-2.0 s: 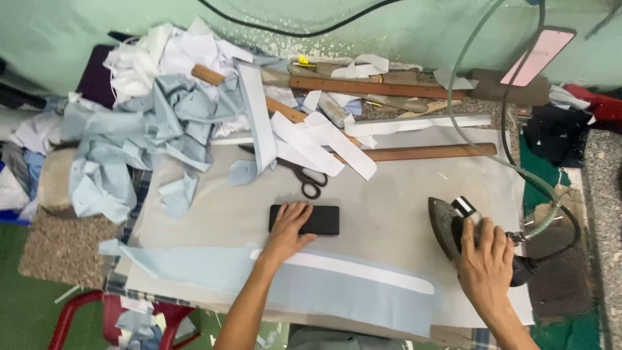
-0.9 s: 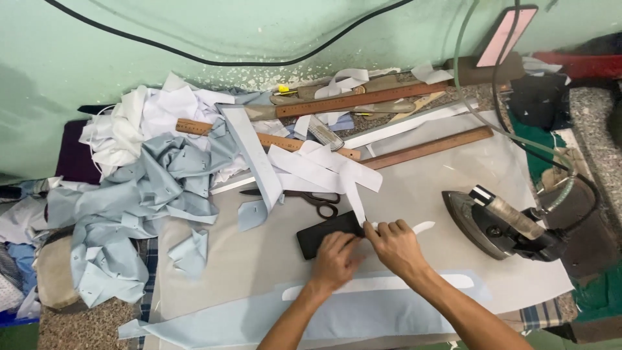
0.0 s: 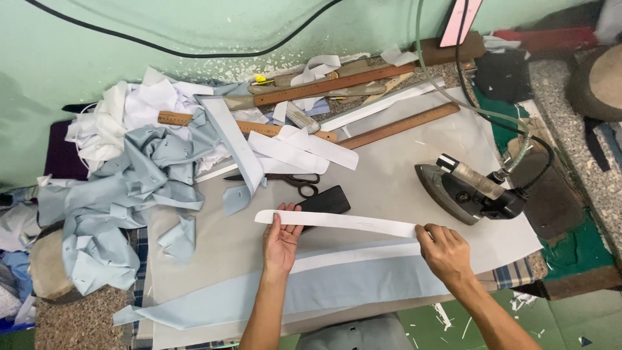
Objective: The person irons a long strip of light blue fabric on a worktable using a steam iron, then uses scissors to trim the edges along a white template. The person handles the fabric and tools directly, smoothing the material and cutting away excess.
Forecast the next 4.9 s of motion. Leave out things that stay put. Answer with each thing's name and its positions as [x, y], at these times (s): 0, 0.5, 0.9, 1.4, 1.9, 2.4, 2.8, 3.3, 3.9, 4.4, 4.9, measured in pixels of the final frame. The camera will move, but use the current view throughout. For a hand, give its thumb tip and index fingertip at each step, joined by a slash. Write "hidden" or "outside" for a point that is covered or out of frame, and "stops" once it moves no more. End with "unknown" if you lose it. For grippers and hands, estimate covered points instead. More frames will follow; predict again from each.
white interfacing strip: [337, 222] [297, 145] [257, 83] [257, 83] [257, 83] [257, 83] [257, 83] [257, 83] [257, 83] [257, 83] hidden
white rounded collar template strip: hidden hidden hidden hidden [309, 95] [322, 179] [320, 241] [349, 233] [347, 235] [343, 254] [349, 258]
left hand: [276, 214]/[283, 204] [254, 142]/[263, 153] [262, 154]/[253, 144] [269, 170]/[269, 163] [277, 177]/[280, 171] [312, 207]/[341, 192] [301, 207]/[319, 204] [314, 274]/[315, 275] [270, 267]/[270, 269] [258, 264]/[259, 266] [276, 289]/[265, 286]
right hand: [424, 233]/[421, 232] [369, 147]/[370, 145] [322, 111]/[319, 109] [305, 111]/[306, 112] [312, 96]/[311, 92] [335, 194]/[343, 189] [348, 251]/[346, 239] [376, 208]/[367, 208] [410, 211]/[409, 210] [437, 232]/[438, 225] [418, 229]/[413, 212]

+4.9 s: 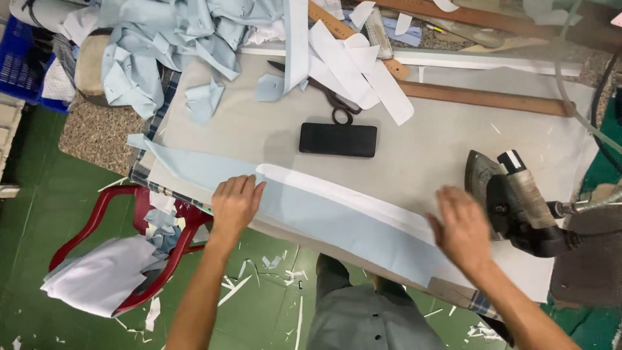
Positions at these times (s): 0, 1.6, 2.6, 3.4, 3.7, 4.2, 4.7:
steam iron: [512, 206] [512, 206] [500, 264] [492, 284] [489, 283] stops
left hand: [263, 186]/[255, 177] [350, 309]/[350, 299] [440, 278]/[434, 240] [439, 276]/[435, 240] [440, 275]/[435, 240] [439, 275]/[434, 240] [376, 241]/[367, 212]

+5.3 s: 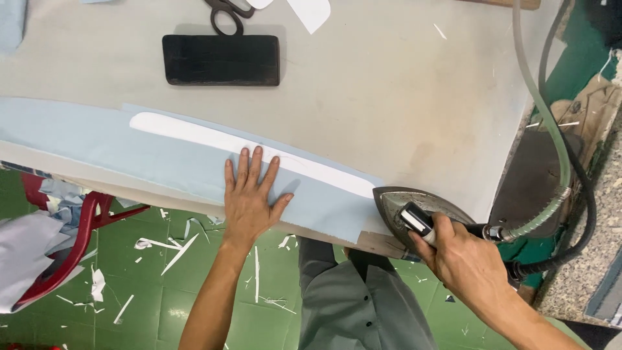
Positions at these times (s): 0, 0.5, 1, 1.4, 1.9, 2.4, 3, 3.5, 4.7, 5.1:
steam iron: [428, 224] [378, 192] [362, 189] [373, 189] [375, 182] [375, 187] [373, 188] [366, 190] [372, 188] [370, 188]
black rectangular block: [221, 60] [221, 60] [221, 60] [221, 60] [221, 60] [149, 49] [49, 38] stops
left hand: [293, 192]/[277, 157] [296, 192]/[279, 157] [294, 191]/[275, 156] [294, 194]/[268, 155] [265, 154]/[238, 117] [154, 86]/[150, 50] [162, 176]/[144, 162] [189, 189]/[183, 177] [223, 168]/[205, 135] [227, 170]/[204, 136]
right hand: [413, 242]/[440, 227] [364, 212]/[383, 187] [357, 224]/[367, 189] [415, 235]/[394, 197] [350, 201]/[380, 184] [359, 202]/[380, 186] [350, 205]/[381, 188] [353, 212]/[362, 175] [367, 207]/[370, 170] [363, 210]/[370, 171]

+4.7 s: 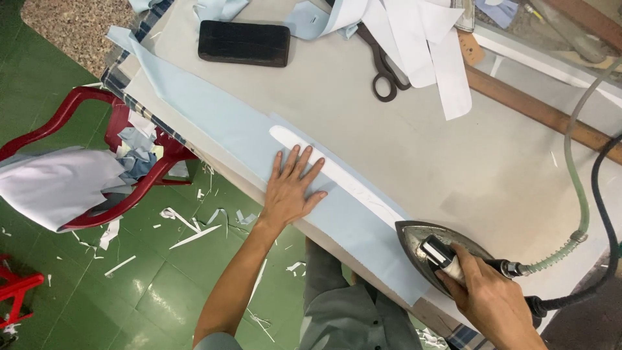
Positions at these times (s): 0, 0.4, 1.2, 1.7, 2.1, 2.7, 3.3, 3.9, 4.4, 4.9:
steam iron: [447, 261] [447, 260] [446, 258] [438, 251] [407, 221] [397, 213] [397, 213] [395, 213] [374, 193] [359, 180]
left hand: [326, 191]/[323, 159] [328, 194]/[323, 160] [347, 208]/[349, 178] [348, 208]/[350, 178] [348, 208]/[349, 177] [303, 257]/[333, 239] [249, 246]/[307, 239] [311, 186]/[310, 153] stops
right hand: [442, 276]/[454, 245] [439, 278]/[454, 246] [434, 276]/[448, 244] [424, 265]/[444, 239] [390, 231]/[412, 211] [386, 226]/[407, 207] [384, 225]/[406, 205] [381, 227]/[399, 201] [357, 203]/[380, 184] [343, 189]/[366, 175]

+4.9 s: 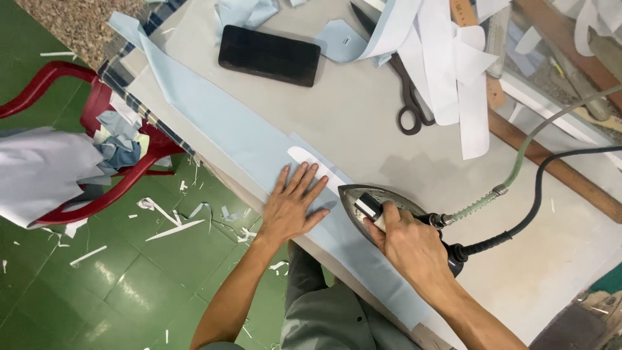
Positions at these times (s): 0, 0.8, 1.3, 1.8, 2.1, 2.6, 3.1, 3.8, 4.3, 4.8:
steam iron: [384, 216] [394, 226] [385, 232] [394, 242] [415, 266] [436, 290] [448, 301] [452, 303] [443, 298] [415, 266]
black rectangular block: [269, 55] [272, 78] [268, 203] [456, 340] [472, 332] [486, 333] [491, 340] [492, 342] [479, 338] [470, 325]
left hand: [330, 211]/[328, 177] [282, 101]/[272, 62] [263, 206]/[256, 192] outside/[484, 342] [479, 337]/[506, 341] outside/[516, 348] outside/[523, 347] outside/[522, 348] outside/[517, 349] [481, 330]/[505, 330]
right hand: [368, 224]/[391, 211] [392, 260]/[409, 236] [373, 233]/[387, 203] [374, 224]/[395, 221] [394, 248]/[415, 244] [419, 276]/[440, 271] [430, 289]/[450, 285] [440, 299]/[441, 263] [425, 289]/[450, 284] [398, 256]/[424, 248]

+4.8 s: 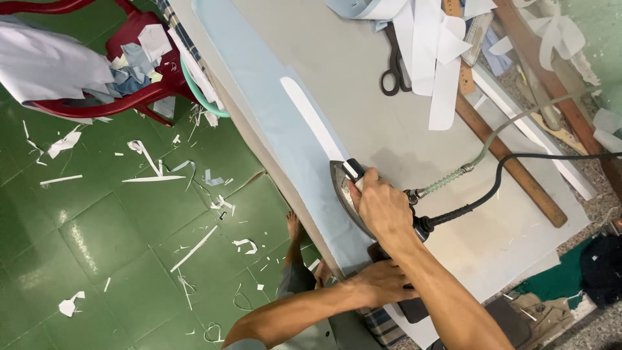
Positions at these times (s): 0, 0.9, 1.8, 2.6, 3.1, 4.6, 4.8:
steam iron: [362, 197] [385, 243] [363, 196] [362, 182] [359, 180] [330, 117] [331, 130]
black rectangular block: [400, 282] [413, 321] [399, 284] [390, 263] stops
left hand: [409, 290]/[430, 289] [420, 332]/[441, 334] [403, 294]/[424, 292] [325, 235]/[317, 223] [224, 71]/[228, 83] [265, 86]/[265, 60] [247, 63]/[243, 50]
right hand: [349, 183]/[374, 183] [373, 229]/[395, 230] [351, 183]/[376, 183] [347, 178]/[371, 179] [346, 184]/[370, 181] [323, 143]/[340, 123] [346, 174]/[345, 147]

